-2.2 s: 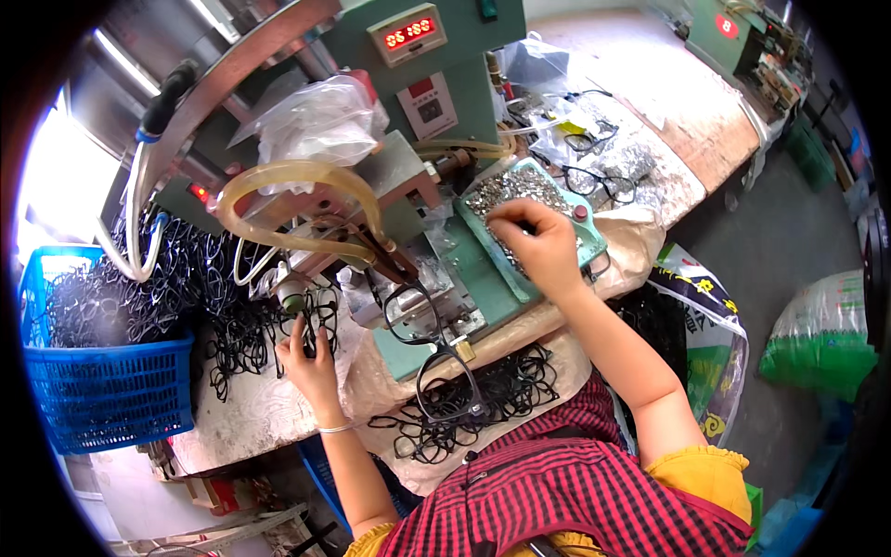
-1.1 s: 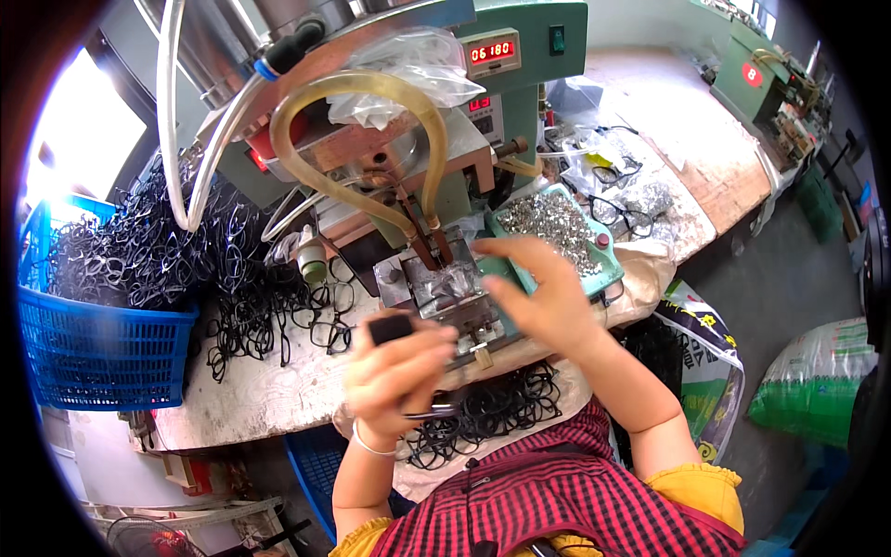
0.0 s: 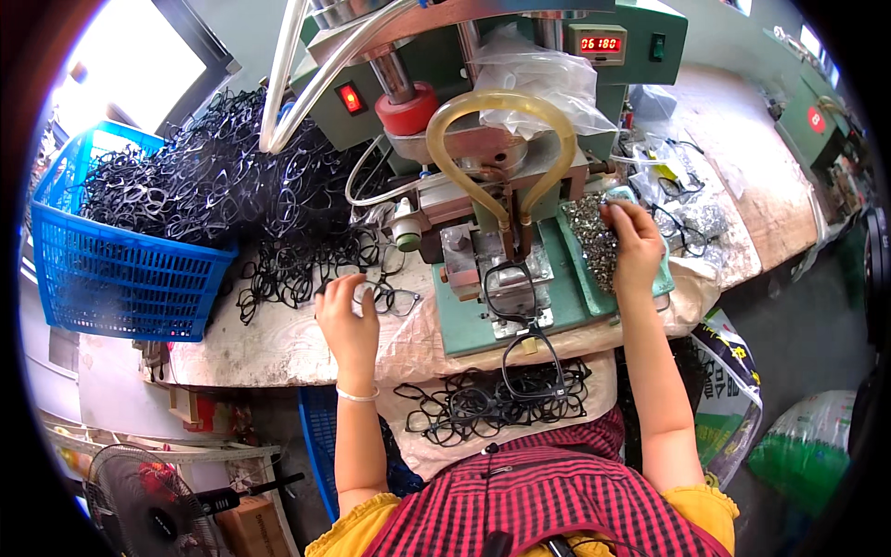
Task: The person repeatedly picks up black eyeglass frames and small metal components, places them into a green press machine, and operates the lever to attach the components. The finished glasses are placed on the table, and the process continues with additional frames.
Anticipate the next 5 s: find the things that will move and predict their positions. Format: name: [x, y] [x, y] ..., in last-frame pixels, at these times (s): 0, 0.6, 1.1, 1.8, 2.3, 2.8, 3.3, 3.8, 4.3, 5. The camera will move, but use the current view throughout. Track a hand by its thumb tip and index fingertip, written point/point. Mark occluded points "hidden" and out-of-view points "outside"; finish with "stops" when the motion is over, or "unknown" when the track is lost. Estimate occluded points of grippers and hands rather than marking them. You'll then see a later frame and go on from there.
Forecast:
black eyeglass frame: [391, 298] [368, 285] [368, 255] [529, 331] [525, 333] [525, 333] [525, 333] hidden hidden hidden
black eyeglass frame: hidden hidden hidden hidden [388, 277] [370, 276] [389, 317] [400, 284] [526, 331] [527, 330]
left hand: [366, 291]/[363, 278] [366, 277]/[367, 269] [373, 253]/[373, 223] [529, 343]/[547, 324] [336, 296]/[334, 288] [395, 298]/[392, 288] [377, 300]/[373, 307] [425, 288]/[426, 279] [525, 340]/[536, 331] [355, 285]/[357, 276]
right hand: [616, 210]/[612, 204] [582, 264]/[583, 252] [520, 251]/[536, 208] [587, 233]/[590, 224] [640, 237]/[640, 236] [617, 229]/[617, 220] [533, 246]/[543, 220] [533, 276]/[539, 225] [592, 256]/[594, 244] [611, 227]/[611, 214]

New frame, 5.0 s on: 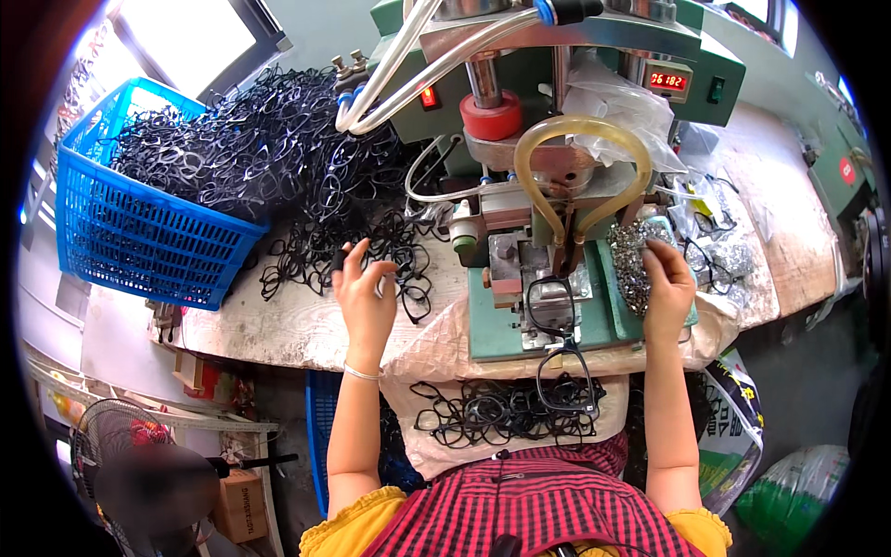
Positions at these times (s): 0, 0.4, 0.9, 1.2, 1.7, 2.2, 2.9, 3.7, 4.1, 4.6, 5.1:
black eyeglass frame: hidden [407, 279] [413, 291] [429, 257] [552, 346] [551, 348] [551, 348] hidden hidden hidden hidden
black eyeglass frame: hidden hidden hidden hidden hidden [401, 282] [398, 289] [425, 248] [561, 348] stops
left hand: [388, 277]/[392, 269] [400, 274]/[396, 273] [401, 280]/[408, 275] [435, 263]/[445, 251] [556, 355]/[569, 347] [380, 321]/[376, 303] [391, 283]/[381, 286] [393, 261]/[402, 239] [560, 359]/[571, 351] [472, 362]/[469, 348] [411, 282]/[418, 270]
right hand: [646, 255]/[648, 243] [665, 303]/[668, 295] [575, 270]/[593, 239] [566, 284]/[583, 237] [640, 271]/[646, 267] [691, 252]/[692, 250] [670, 291]/[672, 282] [565, 283]/[590, 231] [651, 280]/[656, 274] [679, 269]/[677, 263] [645, 252]/[648, 243]

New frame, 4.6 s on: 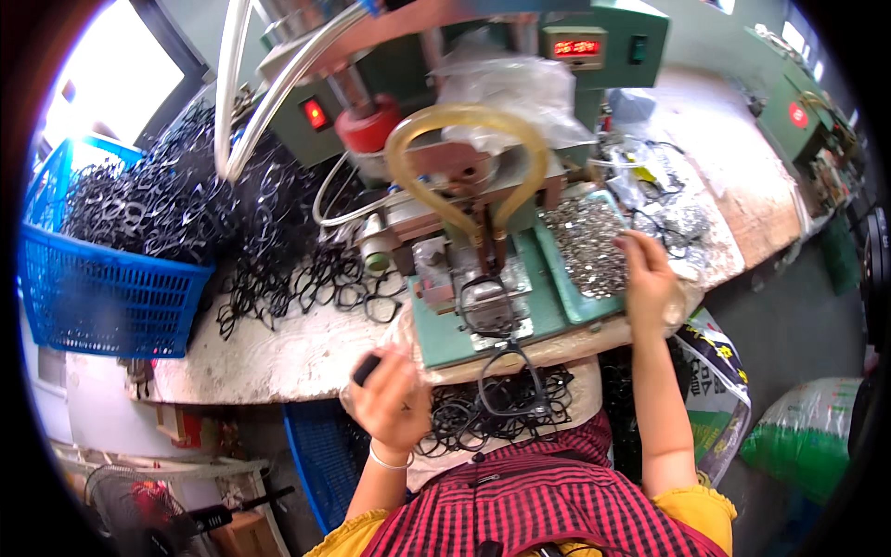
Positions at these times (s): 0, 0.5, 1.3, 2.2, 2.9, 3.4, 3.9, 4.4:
black eyeglass frame: [368, 302] [369, 299] [352, 324] [502, 342] [502, 343] [502, 343] [502, 343] hidden
black eyeglass frame: hidden hidden hidden hidden [374, 290] [374, 290] [365, 291] [504, 362]
small pile of black eyeglass frames: [487, 411] [487, 411] [487, 411] [487, 411] [590, 407] hidden hidden hidden
left hand: [421, 372]/[413, 360] [357, 298]/[362, 286] [310, 295]/[336, 289] [509, 312]/[520, 328] [581, 435]/[562, 387] [499, 452]/[514, 436] [347, 314]/[342, 304] [539, 404]/[519, 399]
right hand: [626, 241]/[623, 235] [587, 229]/[588, 220] [508, 263]/[530, 213] [578, 263]/[581, 255] [604, 257]/[600, 244] [614, 290]/[617, 281] [508, 259]/[523, 226] [542, 267]/[536, 240]

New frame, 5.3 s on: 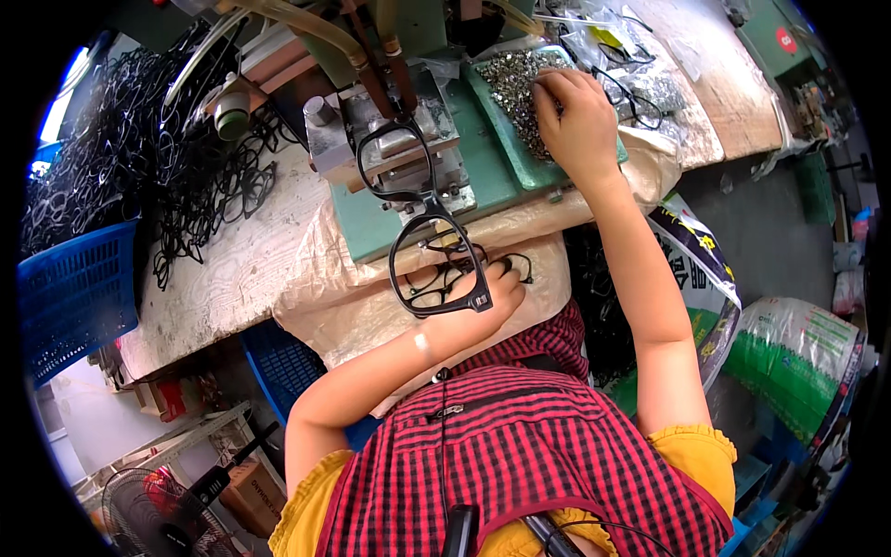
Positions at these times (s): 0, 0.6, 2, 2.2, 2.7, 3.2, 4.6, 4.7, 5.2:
black eyeglass frame: [490, 274] [376, 292] [405, 212] [425, 211] [422, 210] [422, 210] hidden hidden hidden
black eyeglass frame: hidden hidden hidden hidden hidden hidden [383, 278] [412, 215] [423, 210]
tangled bunch of black eyeglass frames: hidden hidden hidden [126, 160] [156, 151] [193, 181] [214, 188] stops
left hand: [506, 300]/[514, 294] [373, 262]/[396, 268] [418, 167]/[441, 201] [422, 192]/[458, 222] [185, 128]/[158, 138] [213, 165]/[201, 161] [357, 203]/[387, 223] [421, 189]/[443, 228] [430, 177]/[459, 209]
right hand: [535, 88]/[540, 85] [523, 80]/[518, 70] [520, 117]/[523, 108] [522, 91]/[519, 79] [531, 78]/[526, 67] [544, 125]/[536, 110] [547, 116]/[555, 111] [545, 102]/[552, 99] [502, 80]/[501, 73]

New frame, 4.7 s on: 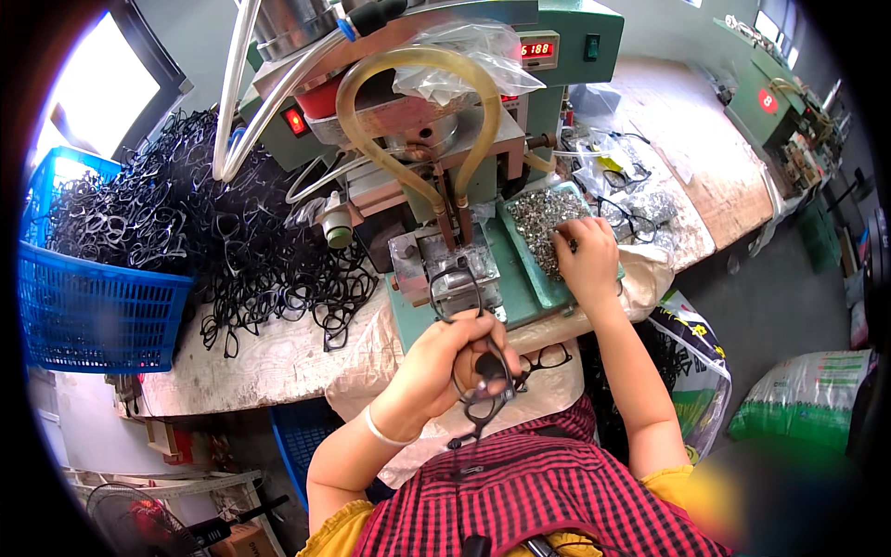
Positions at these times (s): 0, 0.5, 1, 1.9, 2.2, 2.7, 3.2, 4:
black eyeglass frame: hidden hidden hidden [384, 358] [350, 342] [479, 329] [510, 315] [511, 323]
left hand: [475, 314]/[489, 340] [480, 305]/[499, 328] [267, 305]/[259, 300] [387, 388]/[401, 376] [364, 370]/[372, 360] [467, 367]/[489, 350] [444, 364]/[448, 347] [273, 348]/[268, 341]
right hand: [560, 237]/[566, 234] [528, 221]/[527, 216] [557, 222]/[556, 215] [481, 252]/[491, 218] [465, 257]/[484, 205] [556, 242]/[559, 230] [554, 227]/[555, 221] [600, 261]/[601, 253]

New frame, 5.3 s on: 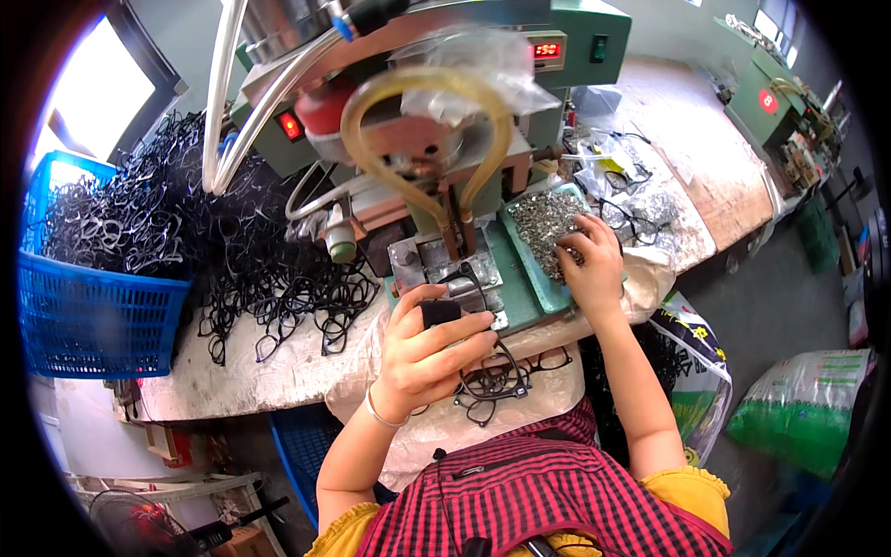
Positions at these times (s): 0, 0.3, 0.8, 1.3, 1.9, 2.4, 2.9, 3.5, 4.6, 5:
black eyeglass frame: [277, 337] [277, 337] [277, 337] [288, 355] [318, 282] [475, 322] [483, 334] [483, 334] hidden hidden
black eyeglass frame: hidden hidden hidden hidden hidden [335, 331] [335, 331] [337, 322] [415, 416] [475, 335]
left hand: [483, 344]/[490, 336] [465, 353]/[473, 343] [261, 351]/[257, 342] [280, 350]/[280, 359] [305, 268]/[318, 291] [524, 368]/[500, 371] [446, 387]/[434, 374] [325, 329]/[324, 318] [404, 354]/[426, 351] [483, 312]/[497, 321]
right hand: [560, 247]/[563, 239] [525, 218]/[526, 214] [570, 216]/[569, 210] [563, 261]/[563, 251] [467, 265]/[480, 217] [563, 248]/[567, 235] [557, 227]/[557, 215] [576, 242]/[576, 234] [478, 276]/[481, 225] [556, 247]/[560, 237]

